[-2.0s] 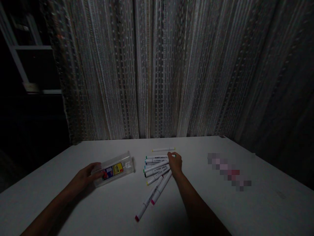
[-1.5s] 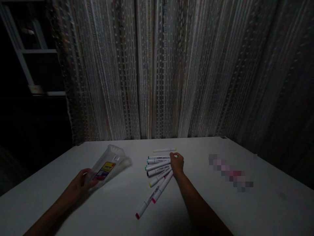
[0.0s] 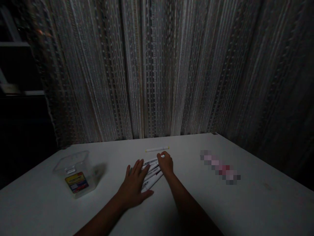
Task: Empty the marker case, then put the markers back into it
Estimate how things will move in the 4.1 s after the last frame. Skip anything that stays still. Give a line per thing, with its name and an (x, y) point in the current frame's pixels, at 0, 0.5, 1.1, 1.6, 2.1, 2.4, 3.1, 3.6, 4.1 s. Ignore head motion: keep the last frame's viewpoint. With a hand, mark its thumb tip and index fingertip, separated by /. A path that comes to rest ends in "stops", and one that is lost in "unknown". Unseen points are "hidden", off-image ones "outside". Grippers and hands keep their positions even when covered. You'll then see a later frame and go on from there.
bunch of white markers: (152, 170) (147, 169) (141, 172) (134, 169) (137, 176) (142, 174) (139, 175) (140, 174) (135, 178)
pink-capped white marker: hidden hidden hidden hidden hidden (142, 197) (135, 208) (124, 187) (124, 187)
yellow-capped white marker: (146, 183) (146, 183) (146, 183) (146, 183) (153, 199) hidden hidden hidden (129, 196)
yellow-capped white marker: (157, 149) (157, 149) (157, 149) (156, 152) (156, 160) (156, 160) (158, 166) (160, 172) (160, 172)
left hand: (151, 191)/(149, 166) (144, 181)/(144, 159) (148, 178)/(145, 159) (158, 195)/(162, 179) (150, 219)/(158, 210) (130, 197)/(146, 184) (140, 176)/(138, 166) (134, 176)/(136, 166) (120, 220)/(129, 201)
right hand: (159, 154)/(159, 156) (154, 156)/(156, 158) (146, 161)/(150, 161) (159, 153)/(159, 151) (160, 160)/(159, 161) (154, 162)/(154, 160) (144, 188)/(148, 170) (136, 208)/(137, 188) (137, 193)/(139, 176)

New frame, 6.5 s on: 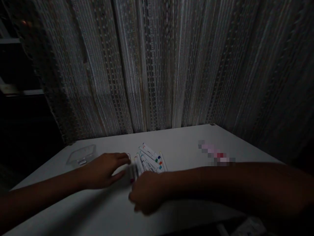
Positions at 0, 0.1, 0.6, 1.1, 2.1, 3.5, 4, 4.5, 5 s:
bunch of white markers: (148, 163) (146, 173) (151, 168) (150, 169) (151, 174) stops
yellow-capped white marker: (164, 163) (164, 164) (167, 171) (167, 177) stops
left hand: (123, 173)/(131, 168) (132, 165)/(138, 160) (143, 153)/(143, 150) (145, 158)/(147, 154) (149, 164)/(151, 159) unknown
right hand: (134, 198)/(135, 191) (139, 174)/(141, 171) (161, 150)/(159, 151) (157, 155)/(154, 151) (154, 160)/(152, 158) (149, 136)/(144, 144) (157, 147)/(157, 152) (158, 151)/(157, 155) (158, 151)/(157, 155)

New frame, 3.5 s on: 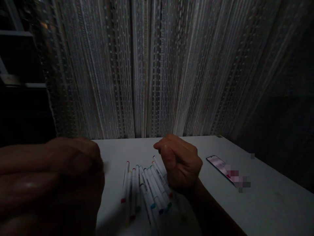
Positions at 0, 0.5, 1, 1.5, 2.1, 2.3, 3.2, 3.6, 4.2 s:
pink-capped white marker: (126, 182) (126, 182) (126, 182) (126, 182) (122, 192) (121, 195) hidden hidden (120, 204)
yellow-capped white marker: (129, 198) (129, 198) (129, 198) (129, 198) (125, 206) (125, 205) (125, 207) (121, 213) (118, 225)
right hand: (163, 146)/(154, 155) (161, 156)/(160, 162) (161, 160)/(159, 165) (161, 161)/(159, 165) (159, 166)/(158, 166) (159, 166)/(159, 164) (158, 168)/(158, 165) stops

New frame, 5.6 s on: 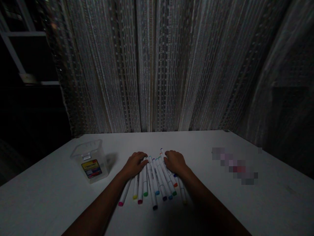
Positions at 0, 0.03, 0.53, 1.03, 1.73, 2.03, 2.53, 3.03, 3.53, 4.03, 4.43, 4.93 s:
clear plastic marker case: (90, 162) (90, 162) (90, 162) (90, 162) (90, 162) (90, 162) (90, 162) (90, 162) (90, 162) (102, 156) (121, 155) (136, 155)
bunch of white markers: (155, 179) (155, 179) (155, 179) (156, 179) (155, 178) (155, 178) (153, 178) (155, 181) (159, 179) (168, 174) stops
pink-capped white marker: (125, 190) (125, 190) (129, 190) hidden hidden hidden (125, 185) (134, 186) (139, 182) (143, 179) (143, 177) (133, 128)
yellow-capped white marker: (136, 184) (136, 184) (136, 183) (133, 187) (133, 186) (133, 186) (134, 180) (139, 182) (144, 180) (145, 181) (146, 182) (148, 182)
yellow-capped white marker: (182, 190) (182, 190) (182, 190) (182, 190) (180, 187) (178, 180) (176, 174) (179, 171) (182, 168) stops
left hand: (148, 160)/(148, 156) (148, 160)/(148, 156) (154, 163)/(153, 156) (155, 165)/(156, 159) (153, 164)/(155, 159) (153, 162)/(154, 157) (140, 157)/(139, 153) (145, 160)/(146, 154) (120, 140)/(122, 135) (97, 142)/(98, 140) (118, 142)/(117, 139) (140, 149)/(135, 133)
right hand: (166, 157)/(166, 156) (166, 157)/(166, 156) (168, 158)/(164, 156) (164, 159)/(166, 157) (174, 159)/(174, 157) (172, 154)/(174, 153) (166, 154)/(169, 150) (149, 171)/(152, 157) (141, 173)/(142, 161) (140, 174)/(141, 171) (141, 168)/(138, 154) (133, 127)/(134, 108)

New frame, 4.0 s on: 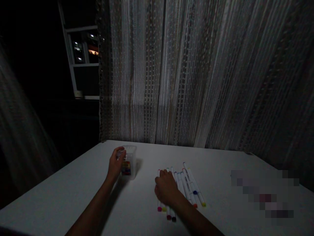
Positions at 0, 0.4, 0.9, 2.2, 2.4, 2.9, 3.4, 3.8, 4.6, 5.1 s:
clear plastic marker case: (127, 163) (143, 165) (155, 166) stops
pink-capped white marker: (159, 191) (161, 189) (157, 142) hidden hidden hidden hidden hidden hidden (156, 169)
yellow-capped white marker: (163, 193) (164, 194) (165, 195) (165, 195) (165, 195) (165, 197) (167, 197) (164, 186) stops
left hand: (126, 150)/(125, 149) (142, 152)/(140, 150) (160, 161)/(155, 146) (153, 155)/(155, 159) (152, 155)/(154, 161) (151, 156)/(153, 160) (151, 156)/(153, 160) (151, 156)/(153, 160) (150, 156)/(152, 153) (145, 151)/(147, 145)
right hand: (157, 186)/(157, 183) (159, 179)/(156, 166) (157, 141)/(158, 125) (165, 171)/(163, 171) (164, 181)/(163, 181) (161, 187)/(163, 181) (161, 186)/(163, 183) (161, 180)/(164, 176) (161, 180)/(164, 180) (160, 180)/(164, 180)

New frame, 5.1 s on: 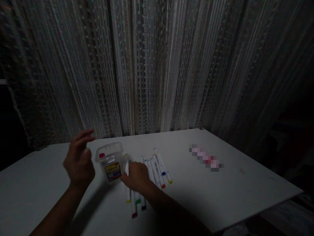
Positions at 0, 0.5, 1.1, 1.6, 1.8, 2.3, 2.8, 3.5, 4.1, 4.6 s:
yellow-capped white marker: (128, 179) (127, 178) (127, 178) (128, 178) (128, 178) (128, 177) (128, 177) (130, 172) (131, 169) (131, 170)
left hand: (85, 147)/(92, 139) (90, 138)/(96, 133) (104, 149)/(111, 148) (105, 148)/(112, 151) stops
right hand: (123, 172)/(129, 171) (123, 173)/(129, 171) (123, 174)/(129, 171) (125, 173)/(129, 171) (125, 173)/(129, 170) (125, 172)/(129, 169) (126, 171)/(129, 168) (128, 167)/(131, 157) (129, 164)/(132, 151) (129, 164)/(131, 152)

